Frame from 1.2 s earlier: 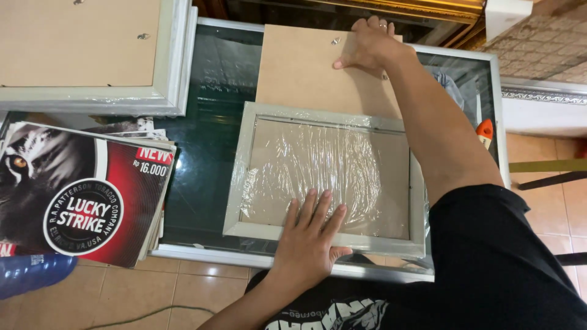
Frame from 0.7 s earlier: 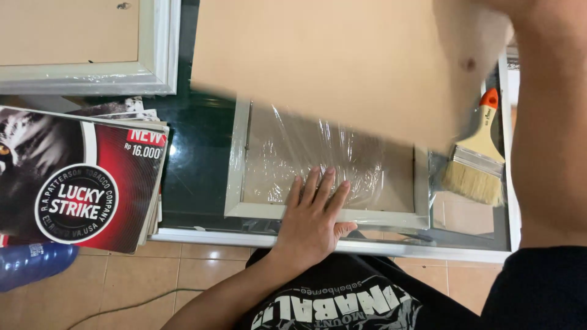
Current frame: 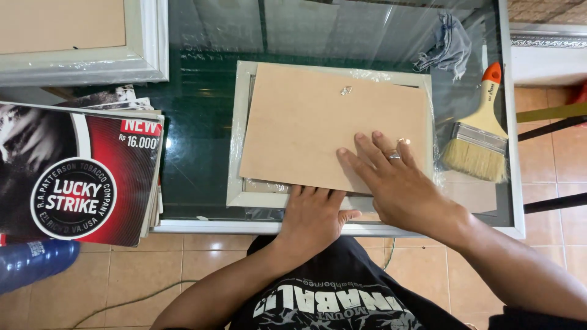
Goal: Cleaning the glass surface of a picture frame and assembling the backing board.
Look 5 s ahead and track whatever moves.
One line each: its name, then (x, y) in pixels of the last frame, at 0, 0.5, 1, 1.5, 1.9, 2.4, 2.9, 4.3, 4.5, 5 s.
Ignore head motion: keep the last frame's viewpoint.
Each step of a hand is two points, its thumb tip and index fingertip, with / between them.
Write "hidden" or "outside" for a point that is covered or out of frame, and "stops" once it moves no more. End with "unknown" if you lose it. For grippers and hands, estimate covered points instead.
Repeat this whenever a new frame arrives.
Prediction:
left hand: (359, 211)/(340, 190) (349, 212)/(335, 187) (266, 158)/(244, 134) (296, 188)/(254, 138) (294, 184)/(262, 144) (280, 80)/(281, 75) (306, 89)/(302, 94) (257, 185)/(254, 187) (261, 185)/(259, 185) (268, 190)/(272, 191)
right hand: (386, 192)/(349, 150) (381, 197)/(344, 165) (380, 186)/(402, 145) (383, 196)/(427, 142) (382, 195)/(414, 151) (395, 90)/(392, 83) (382, 89)/(389, 92) (401, 192)/(402, 190) (399, 193)/(399, 188) (390, 193)/(391, 195)

